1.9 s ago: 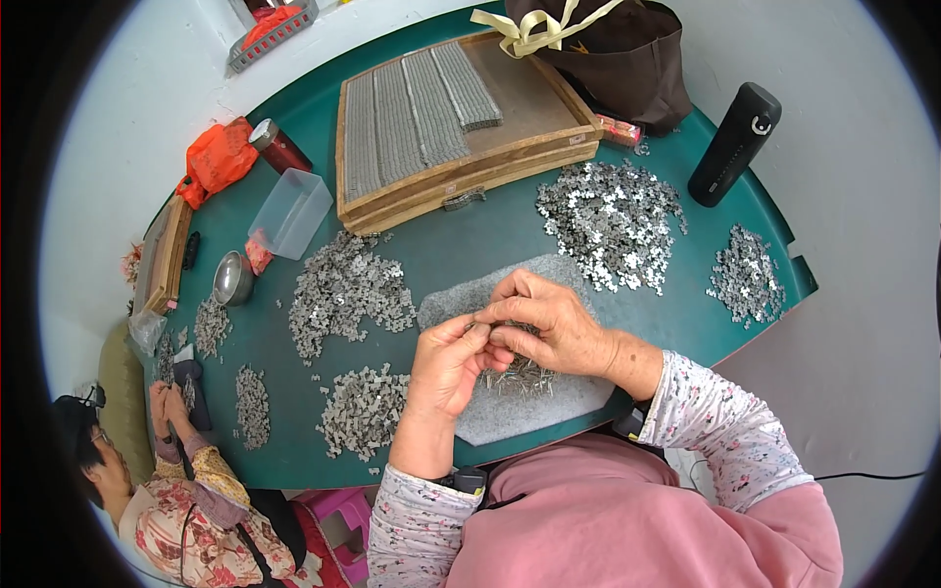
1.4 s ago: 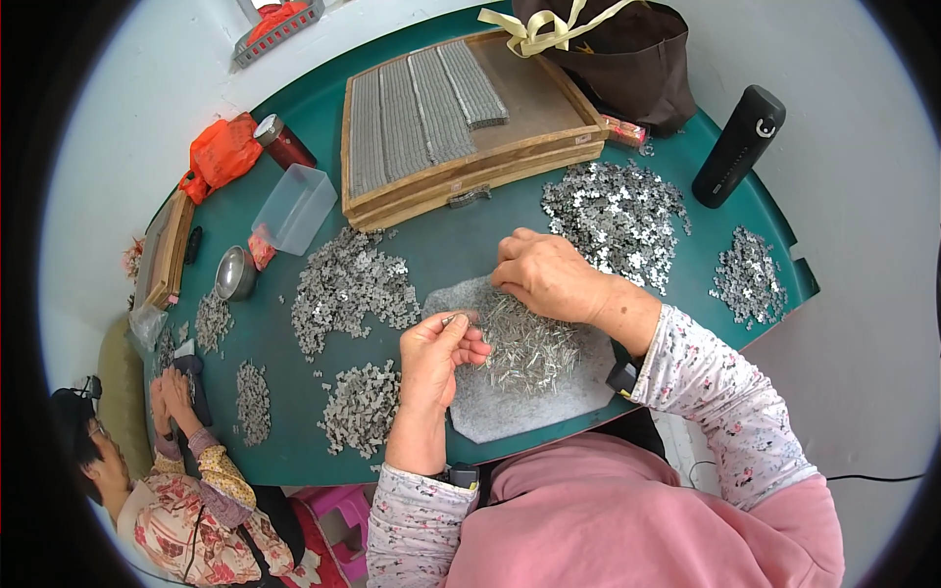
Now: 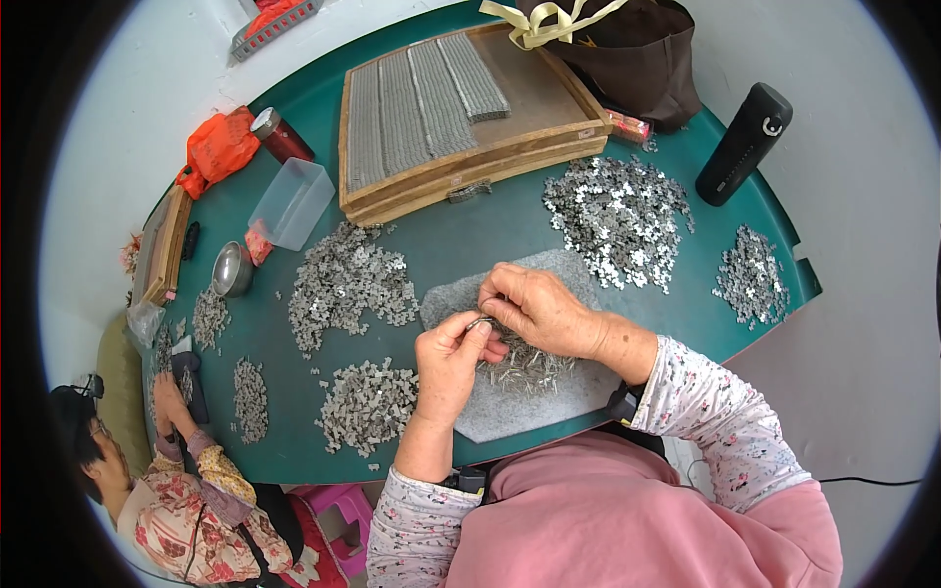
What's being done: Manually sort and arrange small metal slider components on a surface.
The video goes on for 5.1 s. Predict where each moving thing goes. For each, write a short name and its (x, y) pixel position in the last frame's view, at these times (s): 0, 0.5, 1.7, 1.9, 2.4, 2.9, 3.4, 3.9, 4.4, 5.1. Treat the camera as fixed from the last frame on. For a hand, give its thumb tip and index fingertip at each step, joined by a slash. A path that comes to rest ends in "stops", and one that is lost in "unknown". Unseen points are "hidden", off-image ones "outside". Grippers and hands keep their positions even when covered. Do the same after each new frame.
short metal link band: (481, 322) (484, 328) (441, 317) (433, 320) (442, 323) (437, 321) (442, 321) (447, 318) (485, 324) (485, 326)
left hand: (485, 323)/(495, 319) (493, 334)/(498, 332) (456, 317)/(469, 319) (446, 316)/(456, 316) (445, 322)/(458, 316) (437, 320)/(454, 316) (439, 319)/(455, 317) (452, 320)/(465, 314) (491, 326)/(498, 333) (496, 330)/(502, 339)
right hand: (490, 307)/(494, 301) (497, 331)/(499, 318) (504, 319)/(491, 300) (488, 308)/(487, 300) (489, 319)/(489, 310) (508, 317)/(505, 312) (485, 321)/(486, 317) (485, 299)/(485, 291) (492, 311)/(496, 304) (499, 324)/(495, 305)

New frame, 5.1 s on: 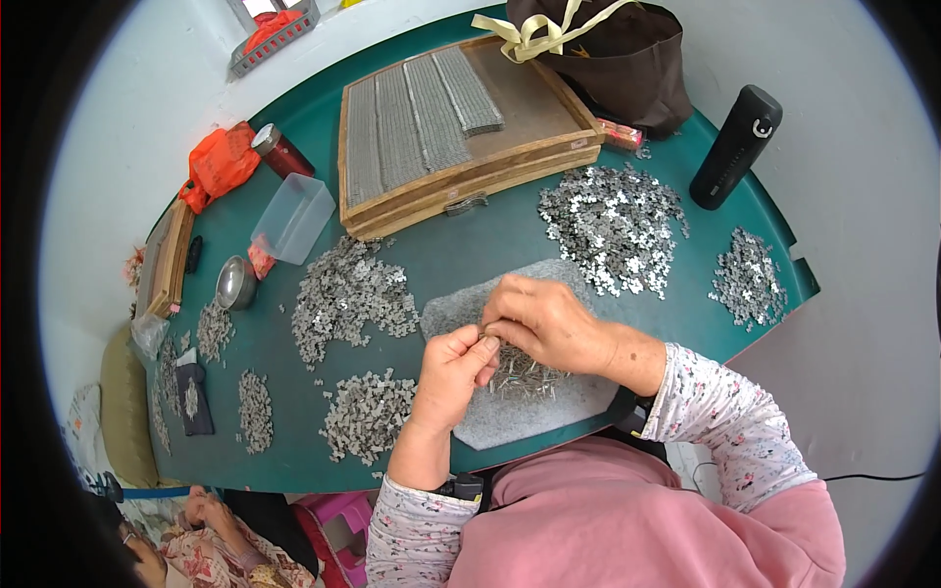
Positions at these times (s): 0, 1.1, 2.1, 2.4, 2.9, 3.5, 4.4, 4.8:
short metal link band: (484, 335) (458, 325) (464, 325) (472, 320) (467, 323) (470, 325) (442, 327) (417, 320)
left hand: (494, 339)/(500, 348) (473, 322)/(481, 324) (479, 320)/(485, 320) (480, 319)/(485, 314) (474, 322)/(478, 318) (473, 324)/(479, 321) (455, 322)/(462, 318) (422, 315)/(427, 311)
right hand: (497, 333)/(493, 315) (540, 308)/(538, 296) (540, 288)/(539, 284) (498, 315)/(495, 309) (502, 318)/(497, 307) (497, 320)/(487, 310) (474, 316)/(455, 301) (487, 357)/(483, 350)

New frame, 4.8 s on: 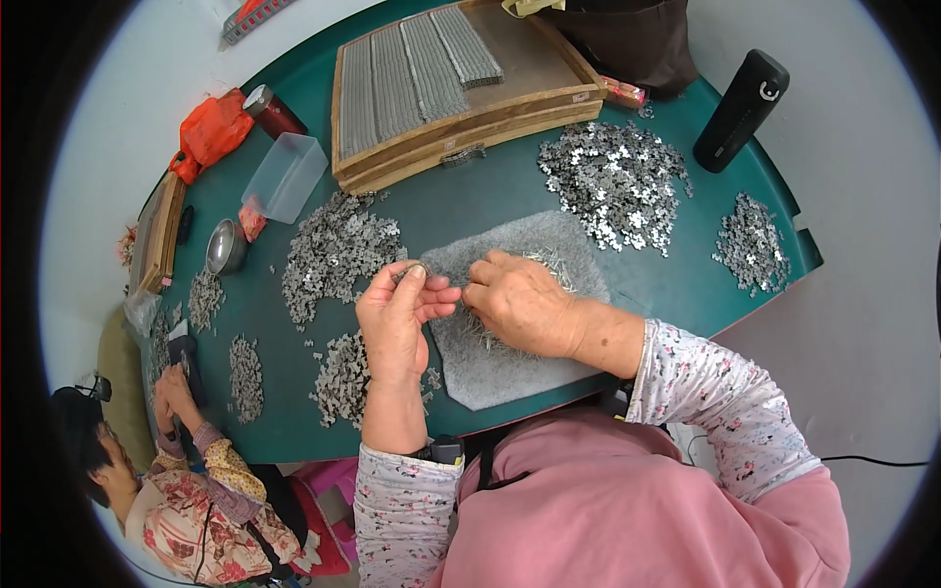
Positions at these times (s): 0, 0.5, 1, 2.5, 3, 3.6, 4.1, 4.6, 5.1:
short metal link band: (412, 272) (404, 271) (458, 270) (502, 263) (500, 274) (452, 284) (457, 305) (460, 302) (472, 268)
left hand: (418, 266)/(422, 262) (412, 270)/(415, 265) (469, 271)/(476, 266) (499, 264)/(504, 264) (511, 269)/(516, 280) (470, 281)/(474, 292) (468, 306)/(473, 317) (474, 306)/(477, 316) (489, 264)/(494, 273)
right hand: (485, 312)/(480, 304) (473, 326)/(472, 316) (498, 251)/(506, 248) (517, 282)/(517, 255) (539, 298)/(540, 264) (643, 439)/(645, 441) (585, 445)/(584, 447) (615, 405)/(614, 405) (694, 329)/(675, 330)

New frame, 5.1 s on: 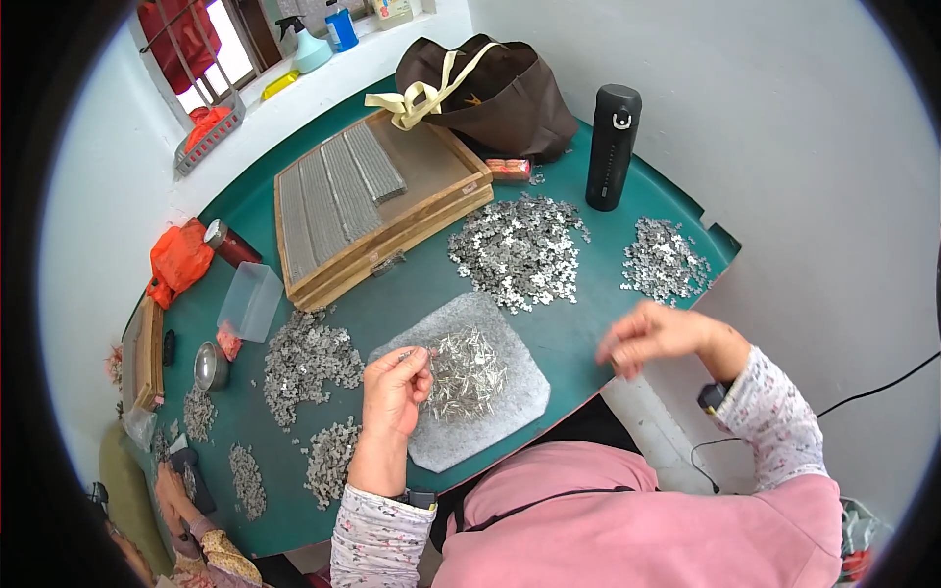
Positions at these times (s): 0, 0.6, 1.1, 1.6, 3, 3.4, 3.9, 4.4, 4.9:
left hand: (421, 349)/(429, 356) (422, 364)/(429, 365) (429, 364)/(436, 366) (431, 364)/(438, 366) (385, 347)/(420, 350) (407, 352)/(428, 354) (433, 355)/(438, 352) stops
right hand: (612, 357)/(600, 363) (515, 305)/(498, 289) (492, 316)/(483, 297) (479, 310)/(470, 310) (485, 276)/(485, 275) (492, 322)/(490, 317) (471, 330)/(471, 323) (448, 348)/(440, 340) (458, 348)/(448, 339)

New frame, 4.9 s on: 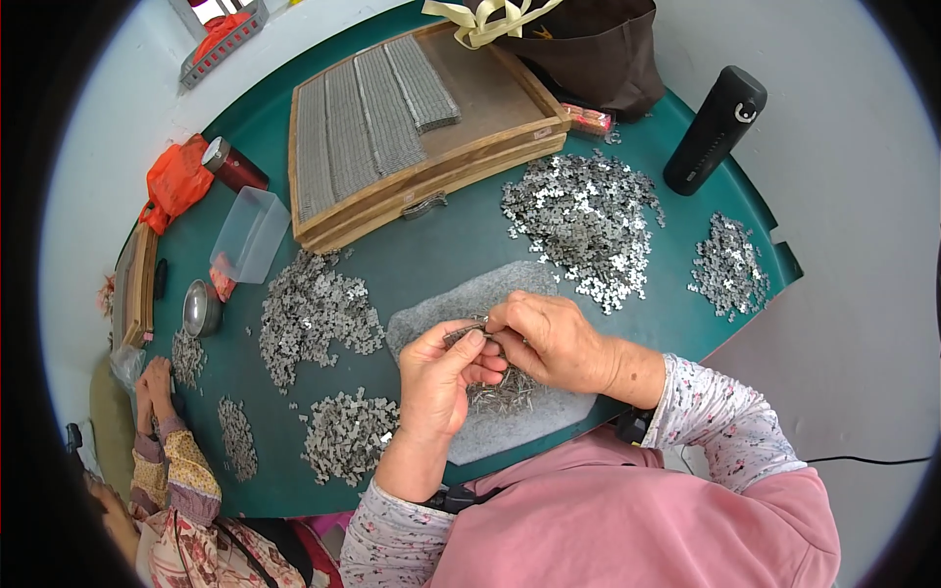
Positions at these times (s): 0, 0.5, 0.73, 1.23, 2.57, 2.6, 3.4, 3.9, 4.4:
short metal link band: (466, 332) (467, 336) (466, 335) (464, 337) (433, 342) (433, 342) (478, 351) (470, 358) (465, 357)
left hand: (476, 332)/(483, 325) (472, 336)/(478, 328) (471, 336)/(477, 327) (477, 337)/(482, 333) (451, 340)/(455, 338) (452, 340)/(457, 338) (488, 350)/(492, 340) (485, 356)/(493, 349) (482, 356)/(484, 347)
right hand: (505, 334)/(497, 324) (494, 341)/(488, 319) (495, 340)/(492, 320) (496, 346)/(494, 330) (538, 281)/(527, 274) (536, 282)/(526, 275) (514, 347)/(505, 334) (517, 366)/(508, 357) (501, 357)/(501, 349)

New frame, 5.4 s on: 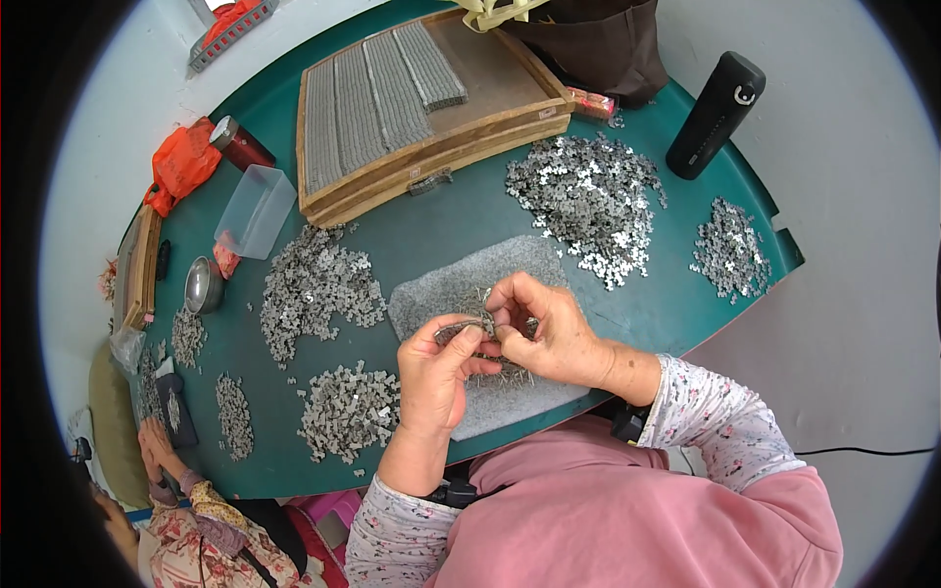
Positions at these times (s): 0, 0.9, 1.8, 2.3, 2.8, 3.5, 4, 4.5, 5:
short metal link band: (463, 328) (426, 342) (431, 344) (457, 343) (462, 346) (461, 357) (470, 347) (434, 349) (419, 351)
left hand: (474, 328)/(477, 318) (445, 338)/(447, 332) (450, 341)/(452, 334) (472, 342)/(472, 333) unknown
right hand: (507, 328)/(496, 305) (500, 298)/(496, 289) (472, 309)/(471, 300) (494, 331)/(482, 324) (495, 332)/(478, 318) (494, 352)/(481, 342) (492, 361)/(488, 338) (458, 312)/(459, 303) (454, 296)/(457, 283)

